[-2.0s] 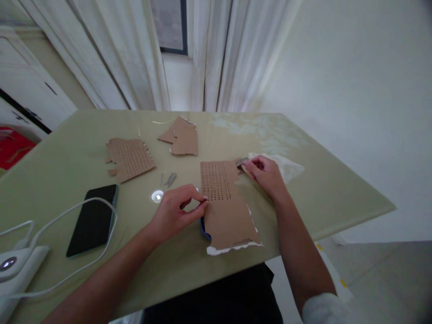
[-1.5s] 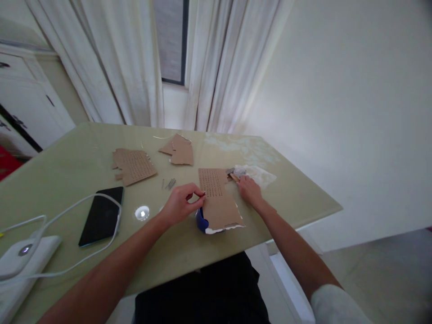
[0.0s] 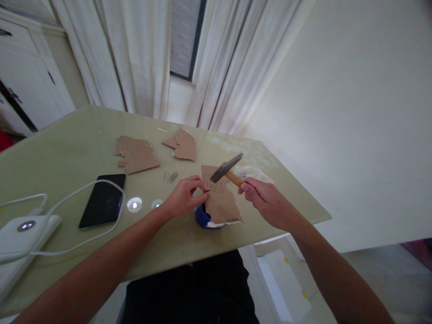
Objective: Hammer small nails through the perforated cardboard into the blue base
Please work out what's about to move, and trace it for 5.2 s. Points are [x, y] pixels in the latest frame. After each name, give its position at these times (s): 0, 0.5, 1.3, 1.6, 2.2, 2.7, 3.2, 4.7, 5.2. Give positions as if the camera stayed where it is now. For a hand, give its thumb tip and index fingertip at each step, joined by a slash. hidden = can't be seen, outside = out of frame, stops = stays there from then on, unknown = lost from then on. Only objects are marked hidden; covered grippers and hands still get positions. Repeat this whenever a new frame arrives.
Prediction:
wooden-handled hammer: [238, 181] [234, 184] [235, 185] [237, 182] [227, 189] [228, 189] [244, 176] [247, 188] [247, 188]
left hand: [208, 192]/[207, 195] [208, 192]/[207, 195] [212, 200]/[209, 187] [210, 204]/[212, 183] [210, 203]/[212, 185] [210, 203]/[212, 185] [210, 199]/[210, 178] [209, 200]/[209, 182] [209, 201]/[209, 181]
right hand: [241, 185]/[240, 197] [238, 185]/[238, 198] [239, 186]/[240, 199] [240, 184]/[240, 197] [232, 190]/[234, 203] [228, 192]/[231, 204] [245, 180]/[240, 185] unknown

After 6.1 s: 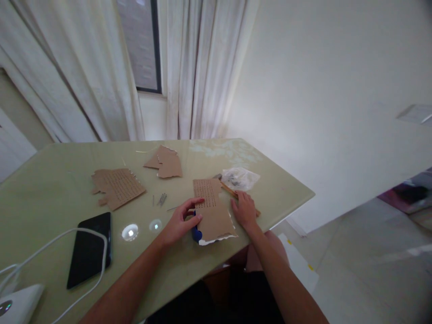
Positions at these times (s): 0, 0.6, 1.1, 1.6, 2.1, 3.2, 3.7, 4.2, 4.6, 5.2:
small nail: [173, 208] [173, 208] [173, 208] [173, 208] hidden [199, 206] stops
left hand: [203, 214]/[203, 201] [204, 213]/[204, 200] [204, 215]/[204, 200] [207, 217]/[200, 193] [192, 202]/[186, 186] [196, 202]/[193, 205] [196, 203]/[193, 207] [196, 203]/[195, 206] stops
right hand: [234, 198]/[235, 193] [231, 196]/[234, 194] [226, 190]/[228, 189] [226, 191]/[224, 193] [212, 208]/[206, 203] [210, 209]/[203, 206] stops

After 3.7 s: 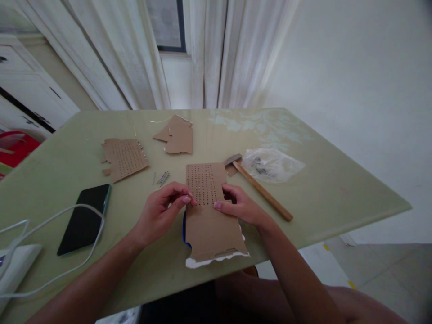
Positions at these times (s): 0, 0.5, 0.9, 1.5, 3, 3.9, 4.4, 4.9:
wooden-handled hammer: [252, 181] [252, 181] [252, 181] [252, 181] [249, 177] [232, 195] [223, 209] [224, 210]
left hand: [191, 195]/[189, 198] [191, 196]/[190, 199] [189, 197]/[190, 201] [189, 198]/[191, 201] [194, 201]/[192, 205] [195, 204]/[192, 207] [195, 206]/[192, 211] [197, 223]/[193, 206]
right hand: [212, 205]/[207, 197] [212, 206]/[208, 198] [212, 205]/[208, 197] [212, 205]/[208, 198] [245, 174]/[249, 171] [236, 203]/[245, 219] [231, 211]/[242, 228] [230, 213]/[240, 226]

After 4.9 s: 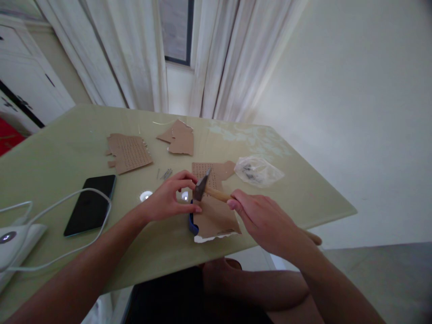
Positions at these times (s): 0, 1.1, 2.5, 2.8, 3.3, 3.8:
wooden-handled hammer: [225, 198] [226, 198] [235, 223] stops
small nail: hidden hidden hidden hidden [170, 166] [200, 193]
left hand: [202, 210]/[197, 197] [199, 205]/[202, 181] [157, 176]/[162, 174] [156, 176]/[157, 179] [168, 169]/[170, 168] [198, 190]/[199, 193]
right hand: [231, 200]/[237, 211] [230, 201]/[232, 210] [240, 226]/[240, 237] stops

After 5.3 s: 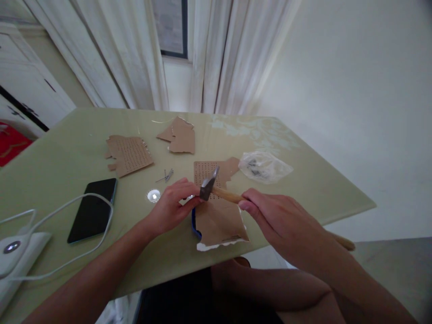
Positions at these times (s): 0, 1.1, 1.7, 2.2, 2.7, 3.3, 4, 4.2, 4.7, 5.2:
wooden-handled hammer: [234, 198] [233, 200] [234, 198] [243, 215] [241, 218] [242, 235] [245, 238] [245, 238] [245, 237] [248, 223]
left hand: [203, 196]/[204, 201] [206, 201]/[205, 204] [209, 212]/[208, 197] [208, 218]/[210, 190] [171, 174]/[170, 174] [160, 176]/[162, 177] [204, 196]/[205, 196] [205, 198]/[207, 197] [206, 198]/[208, 198] [207, 199]/[209, 201]
right hand: [243, 199]/[249, 213] [240, 203]/[247, 216] [237, 203]/[243, 214] [249, 219]/[250, 228] [248, 222]/[249, 234] [249, 237]/[251, 249] [250, 239]/[252, 251] [250, 240]/[253, 252] [250, 240]/[253, 252] [254, 225]/[255, 239]

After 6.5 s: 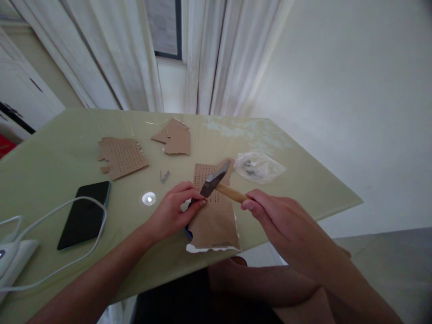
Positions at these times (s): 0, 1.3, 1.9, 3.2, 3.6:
wooden-handled hammer: [238, 196] [228, 205] [256, 222] [246, 199] [244, 224]
perforated cardboard with torn white edge: [212, 205] [212, 205] [214, 206] [210, 196] [210, 201]
blue base: [188, 231] [188, 231] [191, 221] hidden [233, 198]
left hand: [203, 200]/[204, 204] [208, 211]/[206, 189] [203, 240]/[207, 184] [195, 225]/[209, 191] [188, 230]/[208, 199]
right hand: [242, 202]/[247, 216] [235, 208]/[241, 220] [262, 225]/[263, 239] [249, 201]/[255, 206] [232, 220]/[249, 229]

